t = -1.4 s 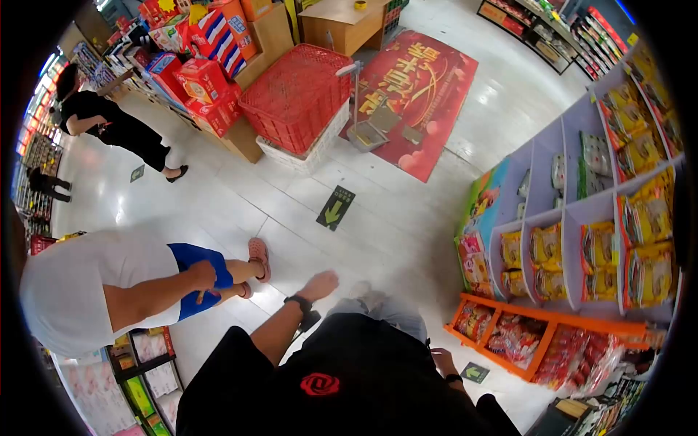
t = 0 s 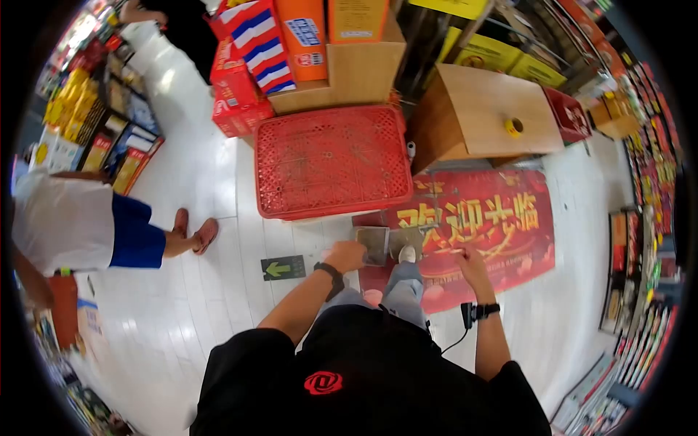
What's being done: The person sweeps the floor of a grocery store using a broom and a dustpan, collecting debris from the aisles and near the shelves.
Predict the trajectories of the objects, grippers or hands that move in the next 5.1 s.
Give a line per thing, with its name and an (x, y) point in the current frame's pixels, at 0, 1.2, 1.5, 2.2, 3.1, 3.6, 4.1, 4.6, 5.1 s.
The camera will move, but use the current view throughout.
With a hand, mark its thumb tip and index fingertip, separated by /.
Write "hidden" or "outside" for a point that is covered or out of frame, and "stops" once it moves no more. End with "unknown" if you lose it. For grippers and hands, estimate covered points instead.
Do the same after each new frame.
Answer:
gray long-handled dustpan: (371, 245) (364, 376) (347, 416) (252, 402) (190, 386) (187, 385) (196, 387) (169, 354) (143, 344)
gray broom: hidden hidden (387, 324) (236, 305) (213, 297) (207, 322) (213, 315) (193, 268) (191, 252)
left hand: (363, 261)/(361, 249) (369, 395)/(357, 393) (353, 422)/(344, 423) (287, 435)/(282, 434) (214, 412)/(212, 409) (202, 410)/(202, 408) (215, 409)/(214, 407) (189, 397)/(189, 395) (167, 390)/(166, 387)
right hand: (459, 254)/(457, 246) (465, 203)/(469, 202) (476, 262)/(479, 262) (319, 313)/(324, 309) (253, 326)/(256, 328) (244, 344)/(248, 345) (254, 337)/(258, 336) (235, 315)/(236, 307) (221, 298)/(224, 289)

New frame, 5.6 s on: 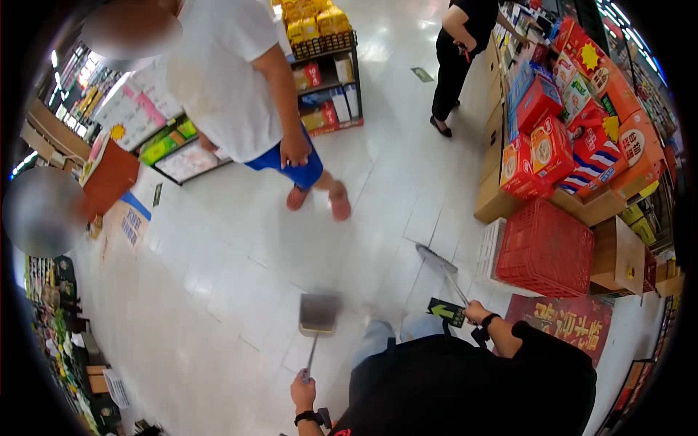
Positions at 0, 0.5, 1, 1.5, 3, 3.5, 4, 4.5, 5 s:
gray long-handled dustpan: (318, 314) (365, 207) (336, 116) (305, 118) (314, 126) (320, 151) (338, 139) (351, 126) (349, 125)
gray broom: (436, 259) (424, 207) (400, 152) (381, 94) (360, 91) (353, 115) (459, 123) (416, 115) (458, 128)
left hand: (311, 376)/(306, 368) (322, 262)/(320, 252) (315, 160)/(313, 154) (293, 149)/(290, 147) (303, 154)/(299, 155) (300, 184)/(297, 182) (306, 163)/(304, 161) (318, 146)/(316, 144) (313, 147)/(311, 146)
right hand: (463, 310)/(464, 307) (445, 278)/(449, 271) (429, 200)/(431, 198) (405, 123)/(412, 123) (381, 110)/(382, 112) (398, 137)/(398, 137) (455, 145)/(456, 149) (427, 145)/(426, 148) (455, 151)/(456, 155)

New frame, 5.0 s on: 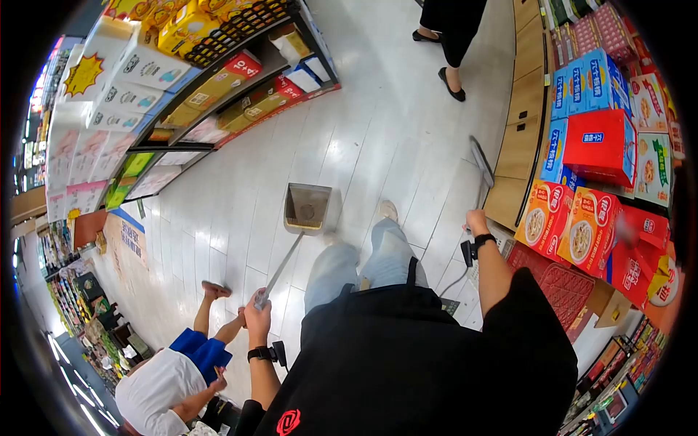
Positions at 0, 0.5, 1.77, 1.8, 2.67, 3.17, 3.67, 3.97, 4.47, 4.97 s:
gray long-handled dustpan: (306, 208) (248, 222) hidden hidden hidden (211, 263) (182, 253) (167, 242) (169, 252) (176, 263)
gray broom: (481, 162) (378, 158) hidden hidden hidden (242, 168) (199, 169) (172, 172) (202, 195) (168, 198)
left hand: (267, 301)/(264, 289) (229, 300)/(227, 289) unknown
right hand: (467, 210)/(468, 210) (370, 211)/(370, 212) unknown

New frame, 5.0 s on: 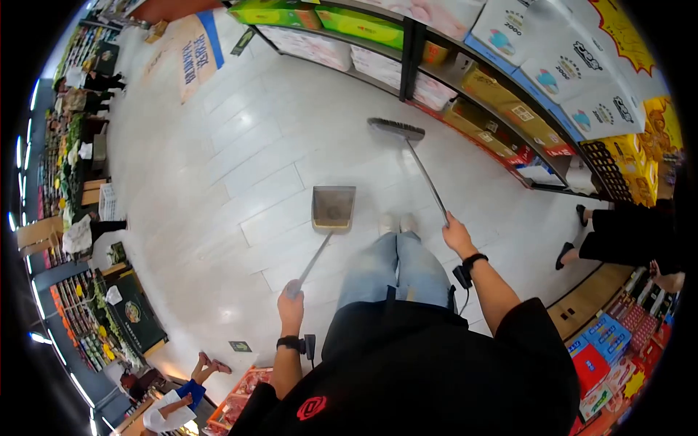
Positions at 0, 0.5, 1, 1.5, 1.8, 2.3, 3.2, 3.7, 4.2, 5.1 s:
gray long-handled dustpan: (333, 209) (282, 212) (256, 198) (256, 171) (272, 189) (289, 277) (387, 254) (416, 243) (436, 205) (425, 170)
gray broom: (397, 131) (342, 89) (332, 120) (357, 161) (334, 124) (402, 207) (526, 264) (500, 233) (502, 229) (447, 183)
left hand: (299, 290)/(295, 280) (274, 305)/(269, 298) (233, 276)/(231, 267) (230, 253)/(229, 244) (237, 283)/(234, 273) (261, 336)/(258, 330) (310, 334)/(307, 322) (328, 315)/(331, 302) (372, 222)/(382, 210) (397, 152)/(407, 154)
right hand: (445, 225)/(449, 208) (384, 146)/(386, 136) (396, 178)/(397, 164) (417, 252)/(421, 235) (367, 195)/(369, 185) (464, 258)/(461, 246) (494, 281)/(490, 282) (476, 296)/(478, 288) (473, 307)/(473, 303) (440, 244)/(438, 245)

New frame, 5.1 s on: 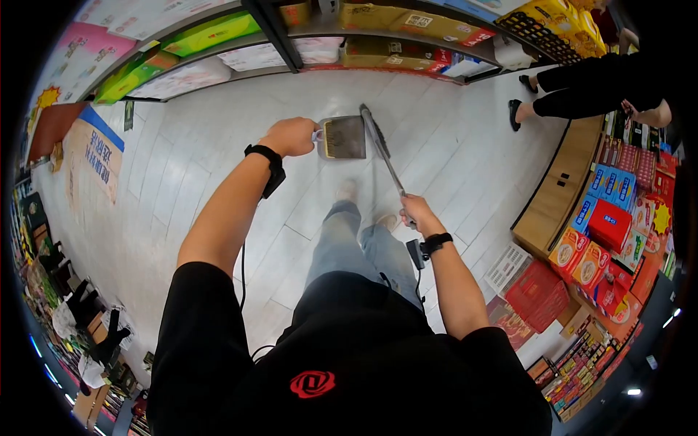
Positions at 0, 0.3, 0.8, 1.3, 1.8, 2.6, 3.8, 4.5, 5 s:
gray long-handled dustpan: (342, 138) (335, 140) (336, 140) (352, 140) (379, 166) (316, 261) (167, 318) (123, 316) (109, 279)
gray broom: (375, 133) (373, 129) (361, 139) (399, 141) (395, 165) (441, 241) (260, 225) (178, 209) (140, 201)
left hand: (304, 138)/(315, 133) (301, 139)/(313, 134) (302, 140)/(314, 133) (306, 139)/(310, 133) (313, 157)/(320, 148) (265, 316)/(263, 311) (193, 349)/(189, 343) (142, 346)/(141, 342) (129, 324)/(127, 318)
right hand: (403, 197)/(402, 198) (426, 204)/(422, 206) (394, 202)/(392, 205) (398, 229)/(401, 225) (411, 235)/(406, 242) (440, 277)/(439, 280) (293, 239)/(294, 245) (212, 168)/(216, 170) (165, 228)/(167, 228)

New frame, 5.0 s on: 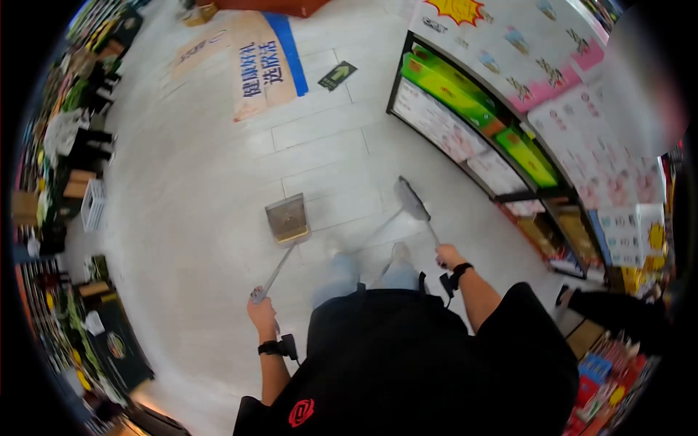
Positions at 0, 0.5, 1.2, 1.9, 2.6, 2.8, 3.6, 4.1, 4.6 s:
gray long-handled dustpan: (287, 220) (295, 155) (285, 111) (297, 116) (277, 179) (282, 198) (302, 219) (305, 241) (346, 207)
gray broom: (413, 199) (440, 166) (383, 121) (352, 89) (388, 144) (400, 153) (388, 162) (386, 198) (440, 195)
left hand: (268, 296)/(263, 284) (242, 236)/(240, 224) (225, 172)/(226, 164) (235, 187)/(234, 180) (238, 264)/(236, 252) (239, 282)/(238, 270) (268, 305)/(262, 293) (289, 336)/(281, 323) (291, 272)/(291, 258)
right hand: (433, 250)/(435, 252) (431, 203)/(430, 206) (411, 187)/(414, 181) (387, 133)/(386, 128) (441, 207)/(442, 203) (417, 203)/(417, 204) (426, 219)/(426, 221) (449, 241)/(444, 232) (466, 272)/(467, 268)

